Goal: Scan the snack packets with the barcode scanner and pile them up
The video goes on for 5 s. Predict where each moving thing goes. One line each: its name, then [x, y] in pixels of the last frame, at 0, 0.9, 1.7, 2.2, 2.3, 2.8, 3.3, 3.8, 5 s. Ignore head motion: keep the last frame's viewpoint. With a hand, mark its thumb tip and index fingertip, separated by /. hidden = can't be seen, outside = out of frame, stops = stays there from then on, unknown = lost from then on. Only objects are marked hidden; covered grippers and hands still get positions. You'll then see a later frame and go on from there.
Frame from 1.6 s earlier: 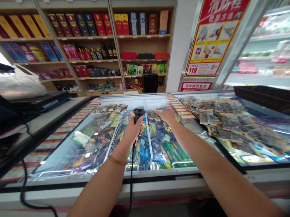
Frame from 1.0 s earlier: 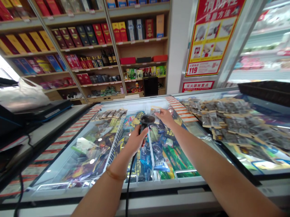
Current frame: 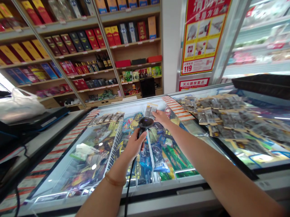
black corded barcode scanner: [145, 124] [66, 134] [129, 119] [139, 123] [139, 124] [139, 123] [147, 127] [148, 126] [79, 138]
clear snack packet with tan edges: [150, 112] hidden [118, 118] [118, 118] [118, 118] [118, 118] [118, 118] [118, 118] hidden
clear snack packet with tan edges: hidden hidden [199, 110] [205, 115] [204, 115] [159, 113] [152, 114] [153, 114] [122, 116]
left hand: [147, 131]/[144, 134] [73, 133]/[72, 139] [133, 117]/[131, 124] [144, 127]/[140, 131] [144, 128]/[140, 131] [144, 127]/[140, 131] [151, 133]/[147, 135] [152, 134]/[148, 134] [85, 138]/[85, 144]

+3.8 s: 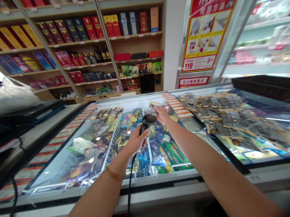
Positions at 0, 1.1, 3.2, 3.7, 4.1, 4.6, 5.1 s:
black corded barcode scanner: [148, 122] [78, 131] [146, 119] [149, 120] [150, 121] [144, 120] [76, 124]
clear snack packet with tan edges: [153, 110] [121, 111] hidden hidden hidden hidden hidden
clear snack packet with tan edges: hidden hidden [154, 109] [154, 109] [154, 109] [155, 110] [123, 109]
left hand: [152, 129]/[148, 129] [84, 132]/[83, 138] [151, 125]/[147, 127] [153, 126]/[148, 129] [154, 128]/[149, 130] [149, 123]/[144, 127] [83, 124]/[82, 130]
right hand: [153, 104]/[154, 107] [120, 106]/[123, 105] [153, 108]/[155, 111] [153, 107]/[155, 110] [153, 106]/[155, 109] [155, 107]/[158, 112] [121, 106]/[124, 109]

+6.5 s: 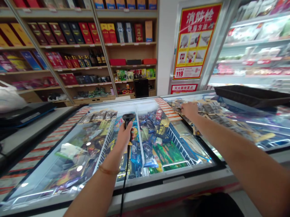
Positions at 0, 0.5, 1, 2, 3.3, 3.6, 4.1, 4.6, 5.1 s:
black corded barcode scanner: [128, 119] [127, 120] [127, 120] [139, 122] [69, 130] [113, 119] [130, 121] [129, 122] [132, 123]
clear snack packet with tan edges: [179, 107] [143, 122] [143, 119] [143, 112] [111, 115] stops
clear snack packet with tan edges: hidden hidden hidden hidden hidden hidden [179, 110] [144, 123] [143, 117]
left hand: [133, 121]/[130, 126] [131, 121]/[128, 126] [133, 121]/[129, 126] [143, 129]/[139, 130] [77, 130]/[75, 137] [118, 118]/[117, 124] [136, 123]/[132, 128] [135, 124]/[131, 129] [137, 124]/[133, 129]
right hand: [178, 106]/[183, 108] [149, 124]/[148, 125] unknown

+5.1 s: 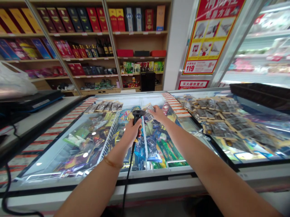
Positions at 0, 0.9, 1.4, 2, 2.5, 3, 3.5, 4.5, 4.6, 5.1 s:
black corded barcode scanner: [138, 115] [148, 117] [123, 110] [54, 125] [110, 111] [141, 114] [136, 115] [148, 117] stops
clear snack packet with tan edges: [149, 111] [154, 105] [151, 107] [102, 107] [115, 107] stops
clear snack packet with tan edges: hidden hidden hidden hidden hidden [189, 103] [153, 114] [153, 105] stops
left hand: [144, 117]/[139, 122] [153, 124]/[147, 126] [129, 112]/[126, 119] [63, 125]/[63, 132] [116, 111]/[114, 118] [148, 118]/[142, 121] [142, 115]/[138, 122] [153, 124]/[147, 126] stops
right hand: [148, 110]/[151, 110] [153, 104]/[154, 104] [150, 106]/[151, 107] [99, 103]/[101, 101] [142, 104]/[142, 103] [187, 108]/[189, 106] [153, 119]/[154, 119] [152, 104]/[153, 104] [152, 104]/[152, 103] [155, 102]/[155, 102]

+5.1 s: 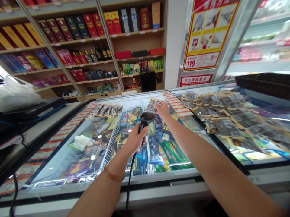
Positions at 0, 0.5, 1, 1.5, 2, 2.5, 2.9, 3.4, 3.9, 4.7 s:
black corded barcode scanner: [146, 119] [136, 118] [79, 124] [96, 119] [127, 113] [135, 118] [133, 119] [141, 119] [145, 121] [146, 121]
clear snack packet with tan edges: [153, 107] [151, 112] [117, 121] [113, 122] [113, 119] stops
clear snack packet with tan edges: hidden hidden hidden hidden hidden [168, 109] [157, 110] [153, 109] stops
left hand: [151, 127]/[146, 130] [143, 120]/[138, 126] [87, 127]/[85, 133] [103, 121]/[102, 127] [133, 115]/[130, 120] [141, 122]/[136, 126] [140, 122]/[135, 127] [144, 126]/[140, 129] [149, 129]/[145, 131] [149, 130]/[146, 131]
right hand: [154, 103]/[154, 102] [153, 108]/[154, 108] [114, 118]/[121, 118] [119, 128]/[117, 127] [154, 113]/[152, 108] [167, 109]/[170, 107] [156, 107]/[164, 107] [152, 106]/[153, 105] [153, 105]/[153, 104] [154, 103]/[155, 103]

